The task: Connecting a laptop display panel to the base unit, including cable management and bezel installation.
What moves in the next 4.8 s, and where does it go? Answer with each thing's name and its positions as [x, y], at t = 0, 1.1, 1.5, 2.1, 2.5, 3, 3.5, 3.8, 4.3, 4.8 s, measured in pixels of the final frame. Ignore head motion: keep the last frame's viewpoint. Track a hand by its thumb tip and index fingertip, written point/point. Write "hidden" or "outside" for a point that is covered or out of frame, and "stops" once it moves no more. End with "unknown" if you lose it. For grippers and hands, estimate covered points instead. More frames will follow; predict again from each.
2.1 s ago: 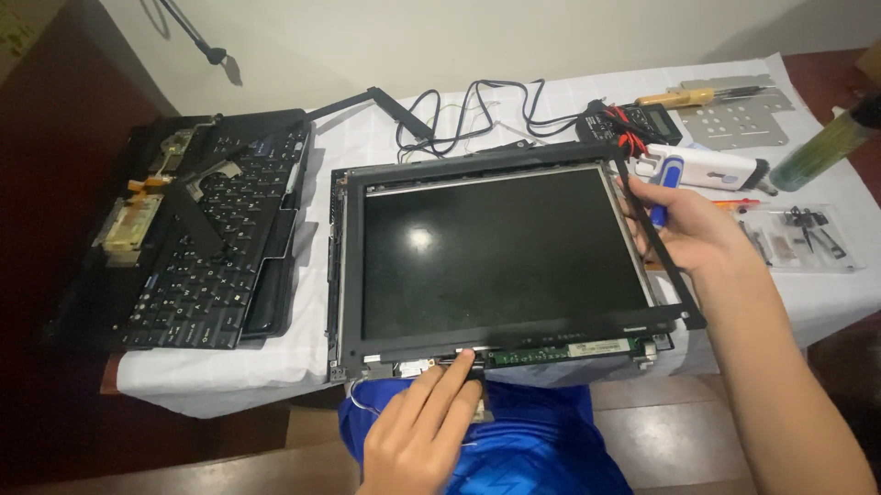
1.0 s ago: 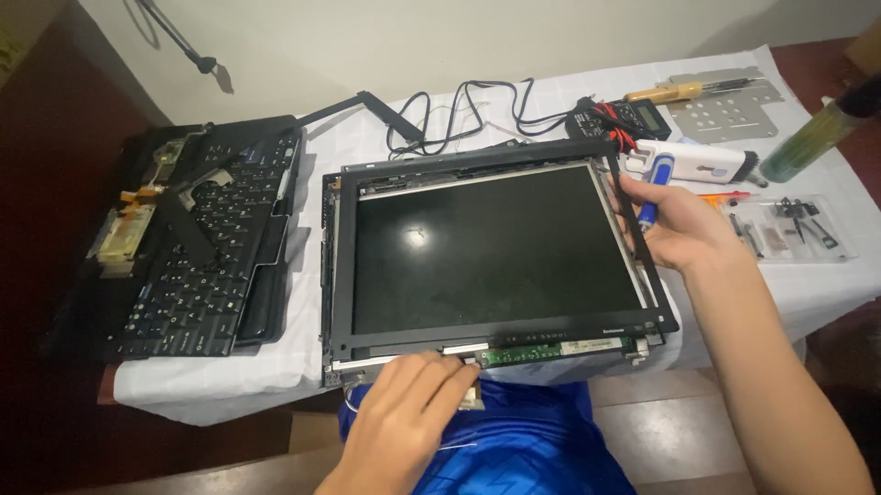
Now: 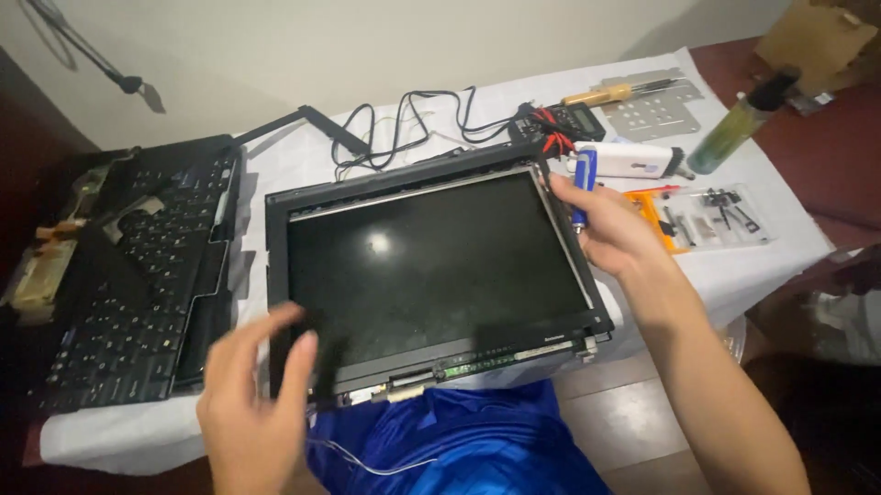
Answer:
black plastic screen bezel: [429, 269] [432, 283] [432, 282] [436, 285] [436, 285] [441, 281] [445, 287] [452, 288] [455, 293] [447, 327]
laptop display panel: [432, 275] [431, 284] [431, 282] [435, 285] [433, 286] [438, 282] [443, 288] [449, 289] [451, 295] [445, 328]
blue and grey screwdriver: [582, 190] [557, 202] [557, 202] [559, 202] [560, 202] [564, 196] [595, 199] [602, 195] [602, 202] [629, 239]
left hand: [310, 346]/[294, 320] [296, 331]/[273, 298] [293, 326]/[271, 293] [297, 327]/[279, 307] [282, 325]/[277, 305] [288, 308]/[272, 289] [289, 299]/[274, 279] [341, 427]/[318, 323] [317, 430]/[335, 347] [313, 460]/[325, 382]
right hand: [551, 178]/[542, 185] [538, 210]/[553, 208] [540, 210]/[552, 210] [542, 212]/[555, 213] [538, 211]/[561, 212] [541, 204]/[555, 207] [562, 211]/[567, 201] [568, 206]/[572, 197] [568, 210]/[571, 196] [589, 242]/[590, 233]

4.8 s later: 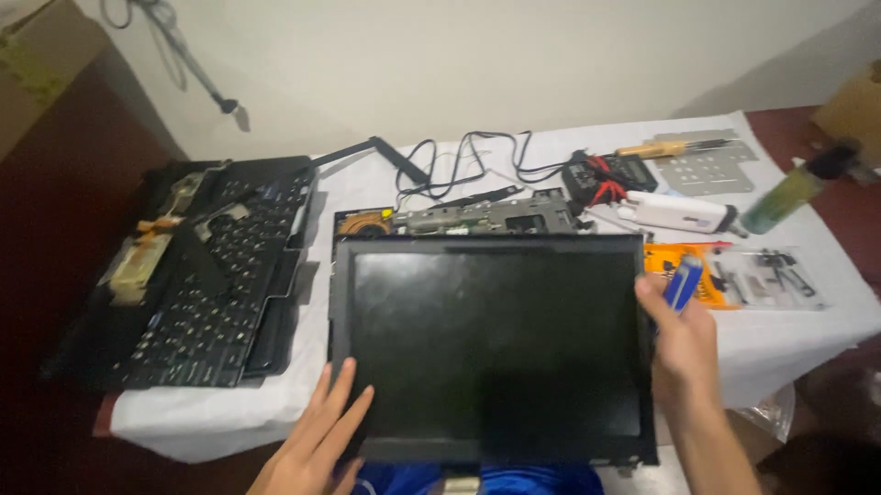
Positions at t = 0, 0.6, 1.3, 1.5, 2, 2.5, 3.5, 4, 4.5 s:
black plastic screen bezel: [493, 351] [452, 411] [458, 439] [457, 442] [483, 423] [486, 425] [491, 425] stops
laptop display panel: [493, 351] [452, 411] [458, 439] [457, 442] [483, 423] [486, 425] [491, 425] stops
blue and grey screwdriver: [681, 286] [639, 367] [637, 357] [635, 364] [698, 380] [662, 386] [585, 379] [586, 377] [592, 369]
left hand: [351, 463]/[373, 388] [472, 338]/[468, 295] [524, 361]/[520, 352] [523, 369]/[519, 357] [517, 383]/[510, 357] [528, 384]/[510, 370] [512, 372]/[505, 356] [520, 379]/[509, 365] [535, 384]/[522, 371]
right hand: [640, 284]/[640, 276] [600, 355]/[597, 339] [596, 353]/[576, 339] [595, 359]/[575, 344] [646, 358]/[632, 349] [617, 369]/[599, 355] [586, 385]/[550, 352] [555, 381]/[553, 368] [554, 388]/[578, 395]

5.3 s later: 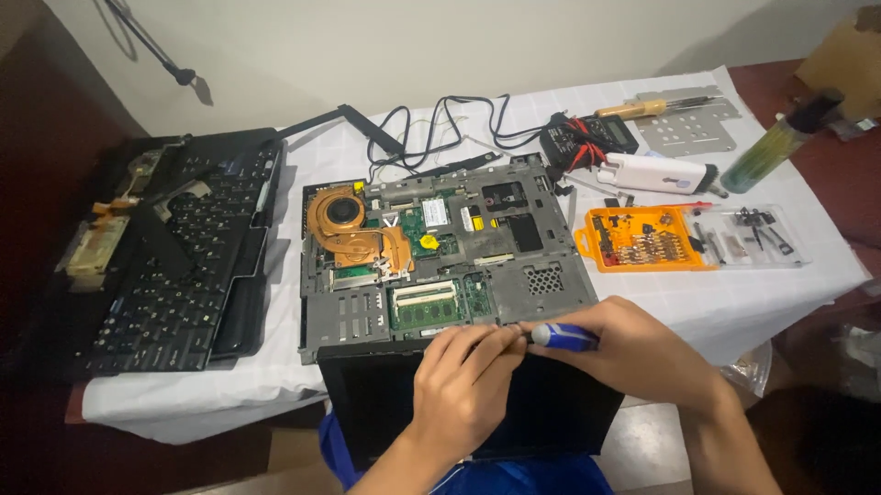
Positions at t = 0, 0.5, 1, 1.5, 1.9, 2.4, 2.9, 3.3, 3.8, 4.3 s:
black plastic screen bezel: [471, 404] [470, 403] [469, 404] [469, 406] [470, 403] [477, 399] [491, 397] [482, 400] [458, 364] [412, 357]
laptop display panel: [471, 404] [470, 403] [469, 404] [469, 406] [470, 403] [477, 399] [491, 397] [482, 400] [458, 364] [412, 357]
blue and grey screwdriver: [566, 337] [559, 335] [570, 340] [570, 337] [564, 339] [553, 346] [510, 356] [513, 351] [635, 322] [575, 351]
left hand: [514, 345]/[519, 353] [514, 350]/[516, 345] [523, 364]/[513, 342] [510, 361]/[518, 354] [506, 349]/[504, 336] [475, 352]/[478, 332] [444, 346]/[441, 331] [396, 348]/[397, 328] [360, 337]/[360, 305] [421, 275]/[396, 271]
right hand: [533, 354]/[510, 336] [523, 352]/[565, 362] [538, 367]/[559, 373] [537, 368]/[540, 370] [532, 354]/[514, 340] [548, 346]/[523, 329] [506, 352]/[481, 321] [507, 346]/[477, 325] [573, 318]/[561, 292] [538, 337]/[535, 324]

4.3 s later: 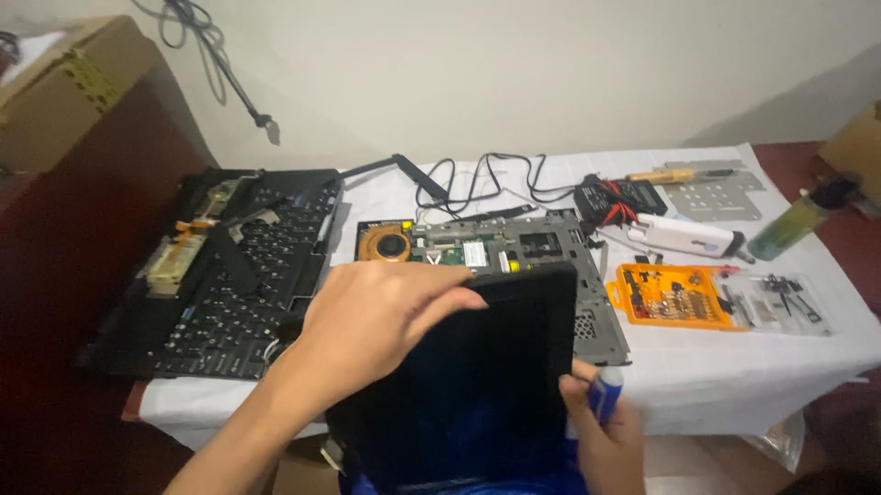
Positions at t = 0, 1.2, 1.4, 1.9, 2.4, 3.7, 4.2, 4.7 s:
black plastic screen bezel: [452, 384] [519, 387] [535, 389] [537, 384] [538, 388] [514, 418] [470, 420] [492, 421]
laptop display panel: [452, 384] [519, 387] [535, 389] [537, 384] [538, 388] [514, 418] [470, 420] [492, 421]
blue and grey screwdriver: [604, 396] [640, 350] [546, 352] [538, 311] [547, 312] [673, 392] [675, 406] [586, 416]
left hand: [477, 304]/[451, 299] [454, 333]/[452, 309] [473, 338]/[469, 314] [432, 339]/[436, 332] [456, 339]/[448, 329] [441, 455]/[445, 401] [448, 428]/[449, 402] [461, 430]/[454, 410]
right hand: [569, 378]/[564, 366] [608, 324]/[593, 297] [519, 345]/[508, 308] [519, 311]/[495, 297] [515, 314]/[504, 303] [641, 368]/[632, 379] [625, 382]/[586, 361] [611, 423]/[545, 380]

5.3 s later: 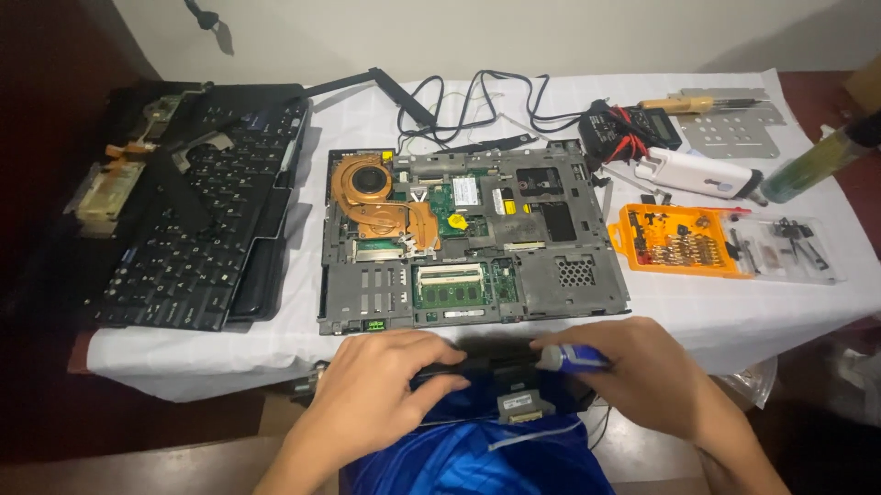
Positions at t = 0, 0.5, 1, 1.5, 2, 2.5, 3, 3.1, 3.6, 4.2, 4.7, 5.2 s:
black plastic screen bezel: [482, 381] [482, 374] [474, 370] [483, 378] [490, 384] [502, 374] [513, 368] [512, 368] [520, 370] [522, 370] [421, 347] [414, 373]
laptop display panel: [482, 381] [482, 374] [474, 370] [483, 378] [490, 384] [502, 374] [513, 368] [512, 368] [520, 370] [522, 370] [421, 347] [414, 373]
blue and grey screwdriver: [575, 359] [577, 341] [505, 337] [452, 370] [469, 377] [487, 356] [442, 374] [438, 376] [444, 382] [456, 356] [624, 266] [589, 279]
left hand: [461, 380]/[455, 364] [465, 363]/[458, 355] [435, 367]/[433, 318] [403, 369]/[396, 354] [365, 383]/[354, 339] [381, 365]/[366, 342] [389, 356]/[379, 319] [393, 356]/[390, 313] [399, 355]/[405, 337] [401, 347]/[385, 304] [417, 230]/[415, 222] [474, 301]/[451, 275]
right hand: [579, 370]/[536, 343] [547, 354]/[549, 344] [501, 342]/[466, 325] [478, 372]/[428, 339] [489, 373]/[440, 342] [496, 358]/[453, 333] [461, 358]/[407, 327] [444, 356]/[411, 329] [467, 359]/[423, 338] [444, 354]/[423, 336] [544, 268]/[536, 242] [525, 275]/[506, 257]

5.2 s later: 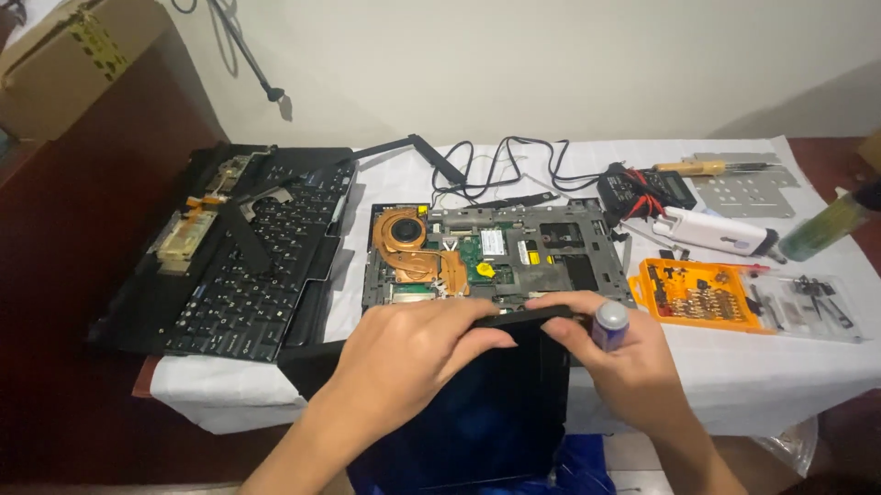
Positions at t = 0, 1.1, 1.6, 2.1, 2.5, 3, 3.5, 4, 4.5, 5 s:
black plastic screen bezel: [447, 408] [489, 391] [508, 376] [478, 381] [455, 333] [464, 283] [484, 274] [478, 280] stops
laptop display panel: [447, 408] [489, 391] [508, 376] [478, 381] [455, 333] [464, 283] [484, 274] [478, 280] stops
blue and grey screwdriver: [610, 327] [569, 354] [662, 338] [678, 366] [685, 360] [845, 266] [837, 157] [821, 159] [816, 160] [803, 150]
left hand: [505, 342]/[484, 318] [377, 342]/[358, 298] [386, 337]/[411, 327] [470, 263]/[467, 269] [545, 192]/[510, 221] [563, 176]/[532, 199] [602, 182]/[593, 179] [638, 262]/[643, 269] [639, 280]/[642, 278] [637, 188]/[635, 191]
right hand: [551, 321]/[532, 305] [537, 348]/[536, 325] [605, 331]/[603, 305] [635, 351]/[628, 346] [640, 341]/[631, 341] [778, 249]/[751, 264] [809, 131]/[761, 151] [803, 130]/[753, 155] [795, 130]/[748, 156] [791, 118]/[730, 145]

